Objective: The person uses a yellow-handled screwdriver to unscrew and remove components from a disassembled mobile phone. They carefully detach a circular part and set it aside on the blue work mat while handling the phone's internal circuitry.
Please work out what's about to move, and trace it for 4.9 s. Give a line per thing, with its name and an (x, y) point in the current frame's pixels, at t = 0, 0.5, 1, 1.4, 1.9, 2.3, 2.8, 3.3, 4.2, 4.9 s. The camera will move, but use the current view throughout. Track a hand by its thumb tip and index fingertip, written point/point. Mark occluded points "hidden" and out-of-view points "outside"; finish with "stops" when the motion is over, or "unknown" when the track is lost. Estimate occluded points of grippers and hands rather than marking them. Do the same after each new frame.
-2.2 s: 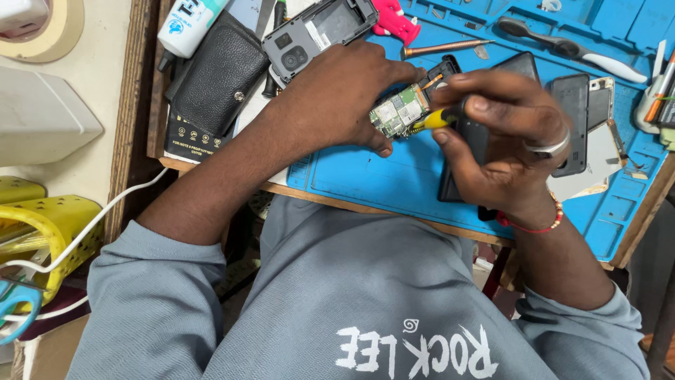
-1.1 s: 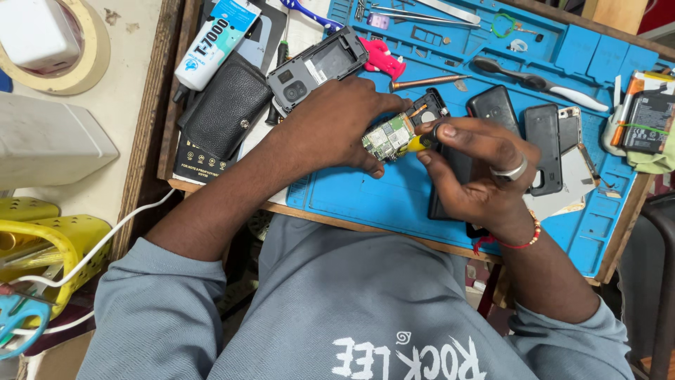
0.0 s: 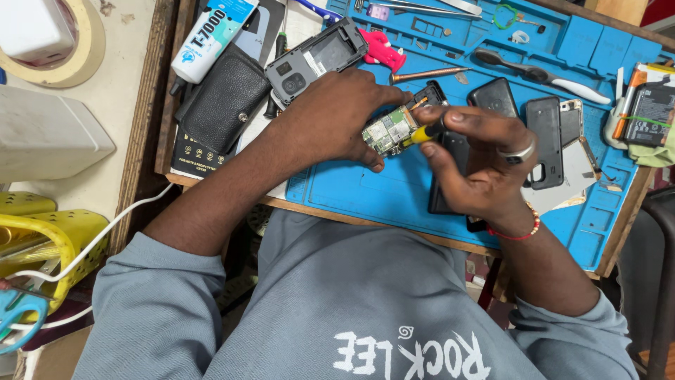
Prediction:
yellow and black screwdriver: (421, 134) (429, 126) (430, 124) (431, 127) (432, 126) (429, 132) (428, 135) (423, 134) (426, 131) (431, 134)
right hand: (423, 149)/(454, 119) (420, 141)/(470, 106) (419, 140)/(468, 106) (422, 143)/(472, 109) (427, 142)/(475, 109) (417, 149)/(472, 118) (419, 147)/(467, 122) (418, 146)/(456, 120) (413, 155)/(472, 113) (427, 148)/(476, 118)

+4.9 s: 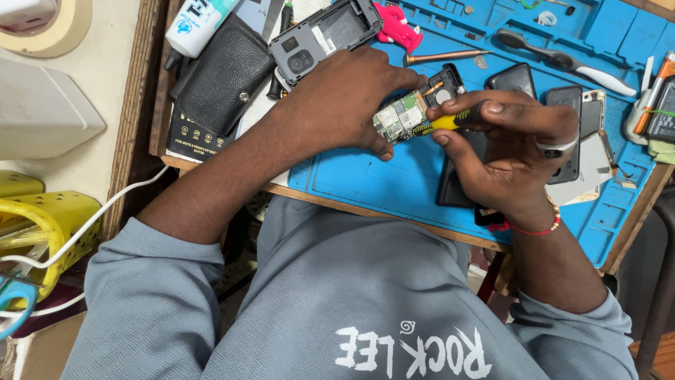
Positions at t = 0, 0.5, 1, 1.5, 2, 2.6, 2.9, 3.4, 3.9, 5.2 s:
right hand: (440, 137)/(497, 107) (440, 135)/(499, 106) (431, 141)/(491, 104) (437, 131)/(493, 110) (428, 137)/(491, 103) (421, 156)/(495, 114) (428, 136)/(477, 104) (423, 132)/(488, 94) (434, 141)/(486, 117) (440, 139)/(484, 117)

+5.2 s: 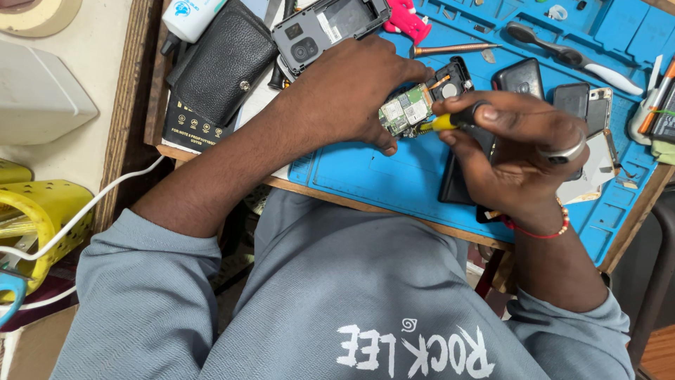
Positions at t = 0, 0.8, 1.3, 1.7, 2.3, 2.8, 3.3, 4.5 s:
yellow and black screwdriver: (444, 122) (449, 114) (459, 111) (460, 110) (489, 102) (480, 90) (484, 81) (485, 80)
left hand: (389, 154)/(425, 73) (388, 154)/(423, 76) (390, 154)/(426, 73) (389, 154)/(427, 74) (387, 156)/(408, 79) stops
right hand: (444, 134)/(492, 112) (444, 128)/(506, 100) (458, 122)/(518, 88) (457, 121)/(518, 88) (482, 110)/(554, 86) (474, 101)/(533, 70) (483, 91)/(542, 63) (483, 89)/(540, 60)

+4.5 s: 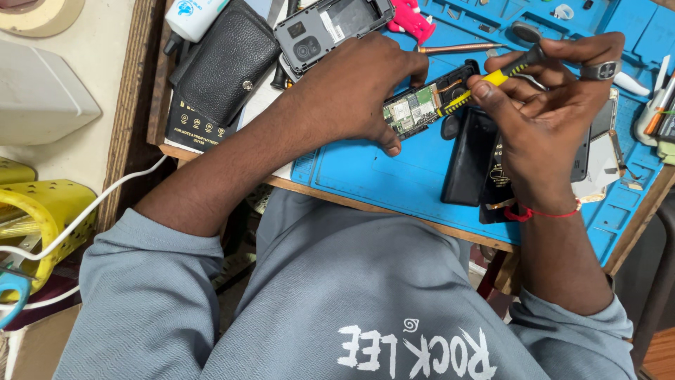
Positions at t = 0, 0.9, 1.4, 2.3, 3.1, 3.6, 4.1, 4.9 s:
yellow and black screwdriver: (489, 80) (490, 80) (490, 79) (503, 71) (483, 78) (484, 73) (451, 81) (432, 66)
left hand: (393, 157)/(413, 81) (392, 157)/(413, 81) (394, 157)/(415, 80) (393, 156)/(415, 80) (395, 156)/(416, 77) (399, 155)/(421, 72) (400, 155)/(425, 72) (400, 152)/(414, 76)
right hand: (487, 89)/(546, 60) (491, 89)/(547, 64) (486, 90)/(545, 59) (501, 81)/(569, 57) (480, 85)/(550, 67) (489, 77)/(554, 60) (441, 102)/(506, 67) (429, 76)/(470, 40)

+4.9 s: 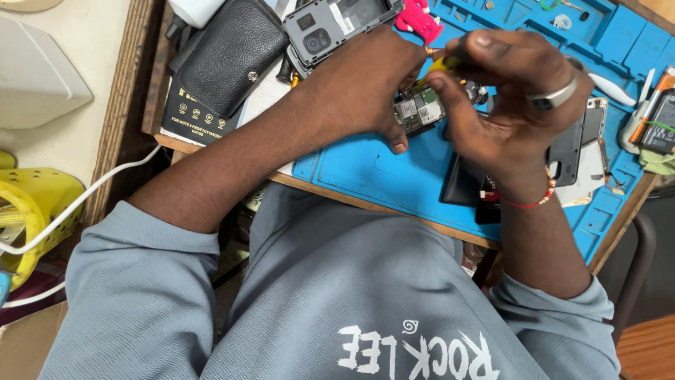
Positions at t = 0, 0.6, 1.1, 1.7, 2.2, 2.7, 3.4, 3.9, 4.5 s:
yellow and black screwdriver: (439, 66) (441, 67) (449, 60) (444, 51) (443, 54) (440, 56) (444, 57) (446, 52) (442, 63)
left hand: (398, 151)/(414, 76) (396, 151)/(407, 79) (396, 153)/(397, 83) (395, 152)/(405, 75) (396, 151)/(403, 80) (395, 152)/(405, 76) (397, 152)/(400, 84) (394, 151)/(395, 84) (398, 152)/(403, 81)
right hand: (434, 76)/(479, 43) (450, 80)/(483, 38) (466, 70)/(542, 30) (434, 72)/(482, 26) (434, 72)/(483, 25) (429, 74)/(470, 27) (437, 83)/(493, 27) (430, 77)/(490, 21) (430, 93)/(491, 33)

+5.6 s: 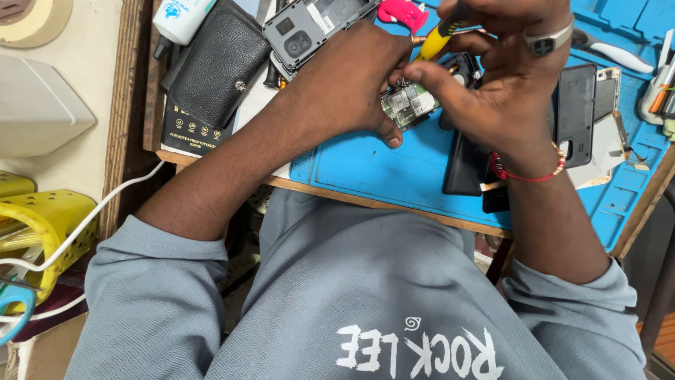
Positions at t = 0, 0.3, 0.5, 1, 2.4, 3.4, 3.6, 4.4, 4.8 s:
yellow and black screwdriver: (435, 42) (437, 39) (435, 38) (444, 33) (443, 39) (423, 49) (422, 51) (423, 52) (426, 47)
left hand: (400, 144)/(394, 74) (394, 146)/(383, 84) (396, 144)/(389, 77) (396, 144)/(388, 76) (397, 147)/(385, 85) (398, 146)/(394, 73) stops
right hand: (422, 69)/(481, 13) (429, 61)/(483, 9) (419, 62)/(479, 1) (438, 57)/(488, 3) (433, 56)/(488, 3) (416, 69)/(458, 18) (419, 65)/(470, 12) (427, 63)/(456, 23) (415, 66)/(473, 8)

